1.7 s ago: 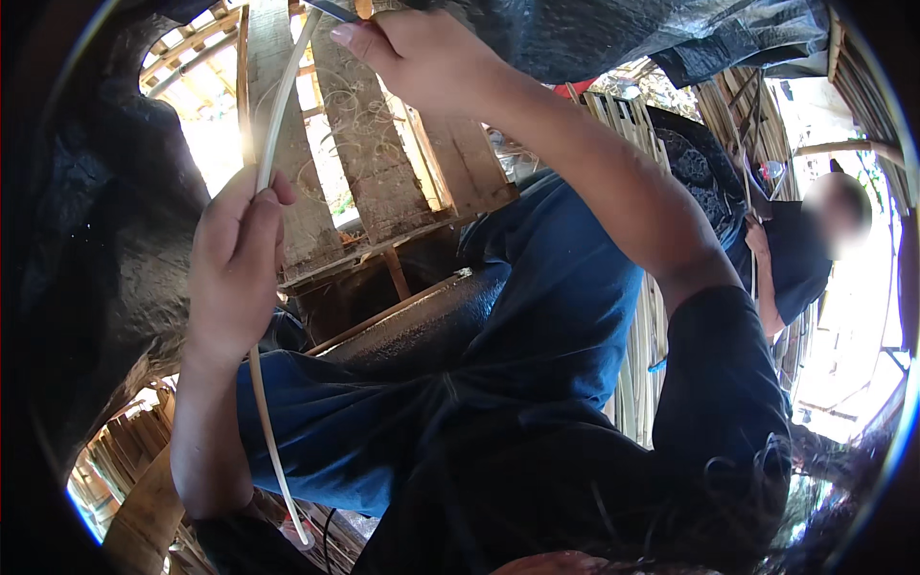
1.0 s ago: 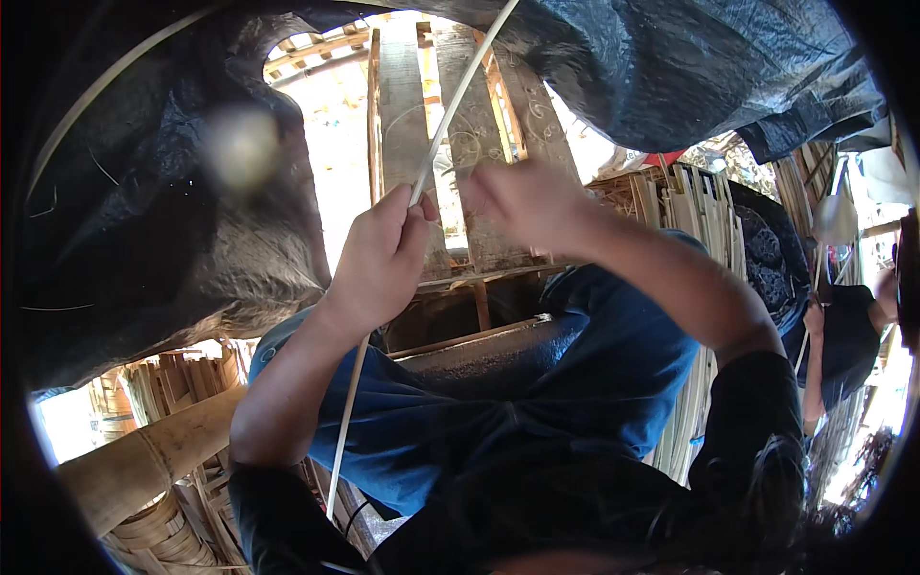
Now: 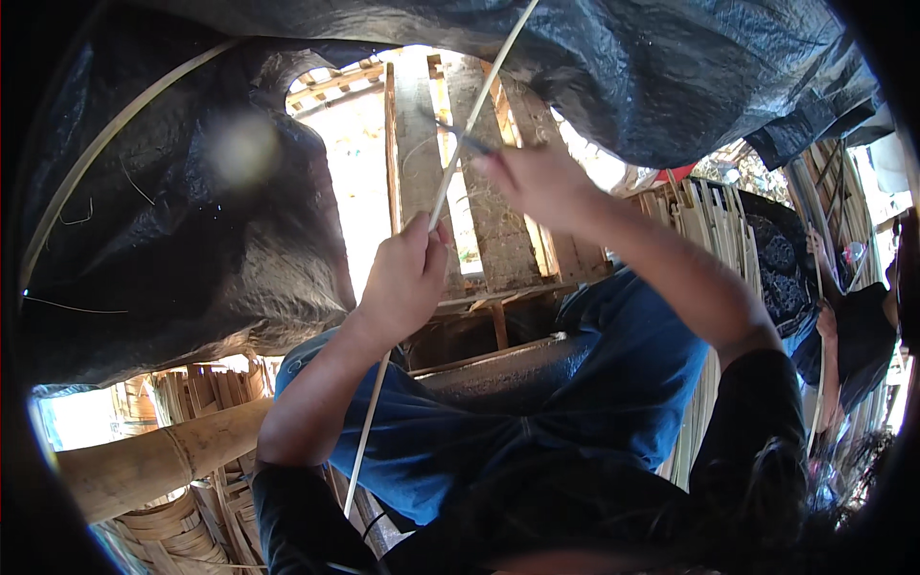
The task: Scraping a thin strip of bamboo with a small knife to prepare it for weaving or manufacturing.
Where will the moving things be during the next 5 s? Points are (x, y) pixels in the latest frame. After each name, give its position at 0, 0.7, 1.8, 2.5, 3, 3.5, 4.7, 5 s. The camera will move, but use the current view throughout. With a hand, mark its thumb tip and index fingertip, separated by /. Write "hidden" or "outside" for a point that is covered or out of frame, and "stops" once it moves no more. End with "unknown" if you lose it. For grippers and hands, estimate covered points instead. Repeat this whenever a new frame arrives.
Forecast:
thin bamboo strip: (433, 223) (436, 234) (463, 211) (479, 211) (492, 202) (508, 205) (524, 217) (521, 219)
small pink-handled knife: (480, 147) (488, 138) (627, 64) (611, 56) (653, 56) (646, 60) (690, 69) (691, 72)
left hand: (433, 239)/(440, 239) (435, 257)/(437, 257) (446, 249)/(455, 270) (443, 275)/(442, 300) (445, 274)/(444, 299) (450, 281)/(440, 307) (463, 292)/(456, 316) (463, 292)/(455, 316)
right hand: (480, 170)/(503, 187) (500, 144)/(524, 153) (621, 64)/(626, 88) (611, 56)/(609, 76) (650, 56)/(647, 73) (643, 61)/(642, 74) (671, 60)/(664, 59) (672, 64)/(665, 62)

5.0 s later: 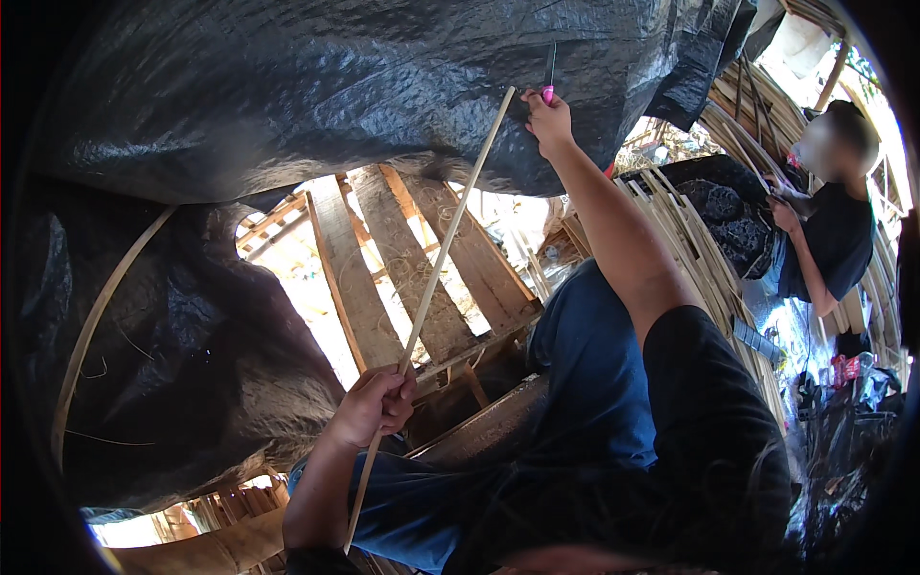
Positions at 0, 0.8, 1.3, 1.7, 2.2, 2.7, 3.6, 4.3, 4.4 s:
thin bamboo strip: (425, 300) (426, 304) (385, 305) (366, 292) (364, 292) (363, 295) hidden (365, 316) (367, 316)
small pink-handled knife: (548, 91) (552, 92) (488, 88) (372, 229) (376, 267) (387, 251) (390, 254) (391, 232) (396, 229)
left hand: (399, 375)/(401, 395) (399, 376)/(402, 397) (380, 346)/(394, 357) (362, 296)/(379, 310) (361, 294)/(374, 312) (363, 300)/(375, 316) unknown
right hand: (529, 93)/(522, 95) (532, 97)/(525, 99) (492, 90)/(491, 120) (375, 235)/(398, 239) (378, 275)/(404, 268) (388, 255)/(413, 255) (386, 251)/(420, 254) (388, 224)/(421, 233) (391, 222)/(423, 229)

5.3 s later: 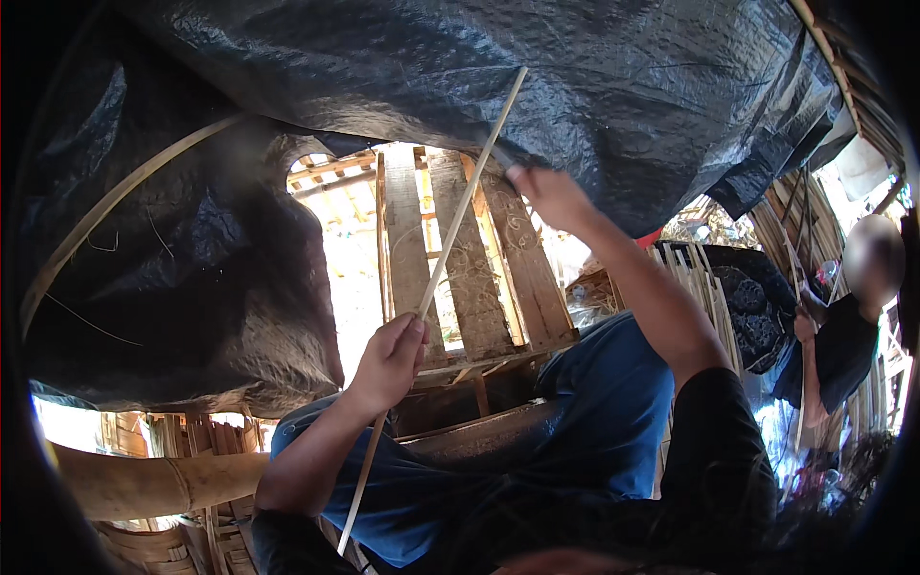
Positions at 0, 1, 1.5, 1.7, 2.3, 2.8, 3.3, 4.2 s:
thin bamboo strip: (428, 293) (413, 289) (410, 289) (409, 288) (428, 297) (444, 303) (459, 303) (456, 289)
small pink-handled knife: (510, 168) (451, 250) (433, 271) (437, 271) (440, 263) (464, 272) (486, 255) (588, 169)
left hand: (420, 324)/(424, 346) (410, 306)/(416, 309) (410, 306)/(409, 306) (407, 303)/(410, 304) (425, 311)/(431, 322) (453, 290)/(454, 300) (477, 298)/(474, 316) (455, 316)/(464, 328)
right hand: (509, 172)/(525, 195) (454, 249)/(484, 263) (437, 282)/(468, 286) (440, 282)/(463, 277) (443, 266)/(466, 271) (468, 286)/(479, 285) (493, 262)/(506, 263) (582, 172)/(589, 199)

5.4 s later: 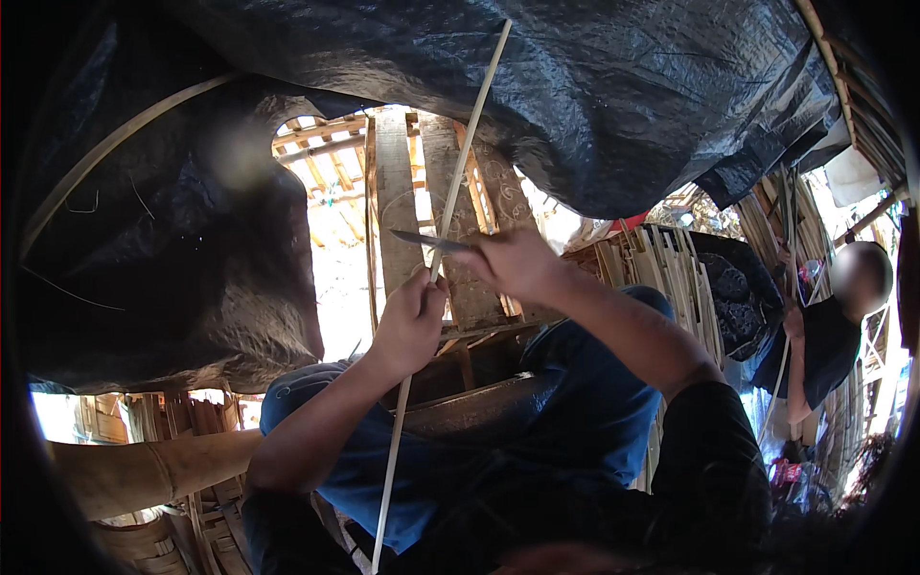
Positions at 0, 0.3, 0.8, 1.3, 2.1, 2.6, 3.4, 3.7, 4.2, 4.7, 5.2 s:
thin bamboo strip: (433, 273) (438, 280) (433, 280) (442, 281) (450, 273) (460, 268) (474, 257) (500, 267) (492, 267) (436, 283) (435, 287)
small pink-handled knife: (459, 247) (476, 224) (468, 223) (493, 182) (494, 187) (506, 164) (526, 161) (563, 131) (596, 117) (476, 223) (475, 185)
left hand: (437, 286)/(437, 297) (442, 292)/(442, 304) (434, 303)/(436, 312) (437, 319)/(438, 329) (440, 324)/(450, 342) (444, 322)/(447, 347) (452, 337)/(453, 366) (464, 348)/(461, 370) (465, 338)/(489, 337) (441, 243)/(457, 271) (437, 245)/(451, 275)
right hand: (467, 236)/(491, 246) (484, 211)/(502, 222) (483, 206)/(500, 225) (503, 167)/(520, 189) (507, 172)/(521, 189) (512, 163)/(526, 186) (538, 174)/(527, 163) (553, 125)/(561, 147) (575, 108)/(557, 132) (453, 230)/(474, 241) (474, 196)/(489, 206)

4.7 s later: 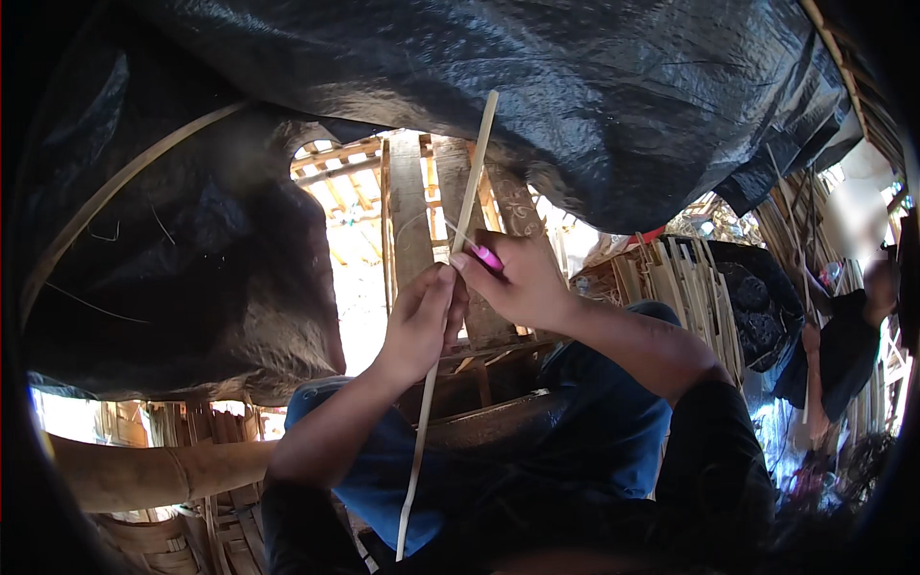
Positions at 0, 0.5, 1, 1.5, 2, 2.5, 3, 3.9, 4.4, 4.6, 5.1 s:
thin bamboo strip: (443, 309) (442, 312) (437, 328) (453, 317) (433, 321) (437, 322) (445, 334) (434, 332) (442, 338) (444, 344) (454, 328)
small pink-handled knife: (479, 250) (481, 211) (461, 242) (489, 231) (455, 245) (467, 229) (476, 210) (506, 182) (492, 181) (495, 171) (495, 229)
left hand: (446, 270)/(464, 296) (443, 272)/(458, 301) (441, 280)/(448, 309) (459, 287)/(476, 305) (436, 270)/(452, 283) (439, 273)/(445, 294) (447, 288)/(454, 308) (447, 297)/(468, 280) (455, 306)/(457, 259) (456, 310)/(456, 263) (464, 321)/(470, 265)
right hand: (456, 258)/(479, 268) (479, 222)/(496, 231) (460, 255)/(484, 248) (476, 245)/(495, 245) (452, 256)/(466, 249) (472, 231)/(487, 235) (476, 211)/(492, 216) (509, 186)/(525, 202) (491, 188)/(516, 204) (499, 180)/(524, 202) (494, 223)/(514, 234)

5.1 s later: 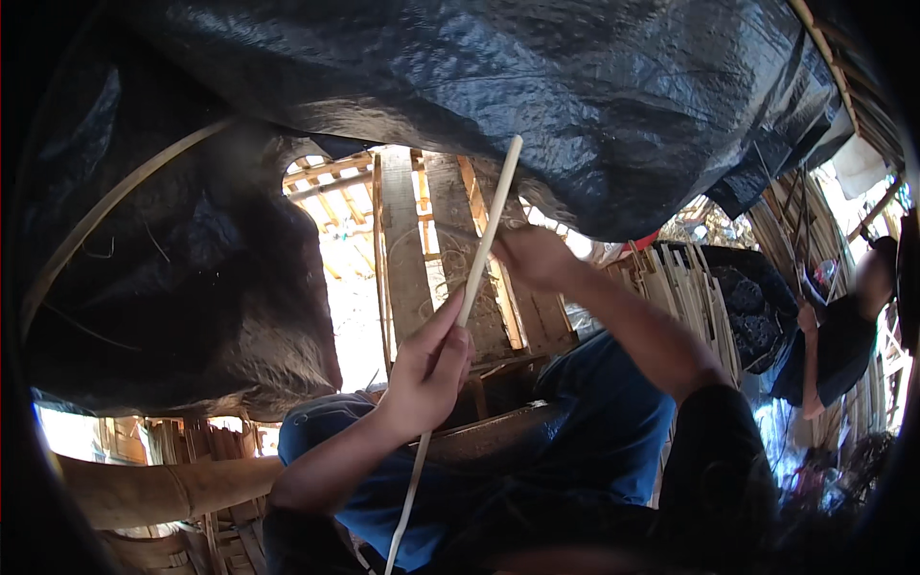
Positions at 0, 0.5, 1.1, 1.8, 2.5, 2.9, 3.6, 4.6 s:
thin bamboo strip: (453, 345) (423, 336) (420, 330) (430, 346) (433, 331) (426, 334) (436, 325) (442, 349)
small pink-handled knife: (492, 246) (509, 202) (451, 223) (467, 196) (478, 174) (471, 195) (488, 197) (479, 199)
left hand: (462, 338)/(468, 283) (433, 263)/(450, 278) (428, 248)/(436, 271) (440, 282)/(448, 308) (433, 280)/(446, 310) (430, 285)/(439, 319) (440, 300)/(458, 262) (443, 302)/(453, 260)
right hand: (491, 240)/(511, 250) (505, 217)/(524, 219) (453, 237)/(473, 237) (465, 199)/(483, 208) (476, 185)/(492, 198) (476, 180)/(489, 194) (499, 201)/(507, 231) (479, 191)/(489, 207)

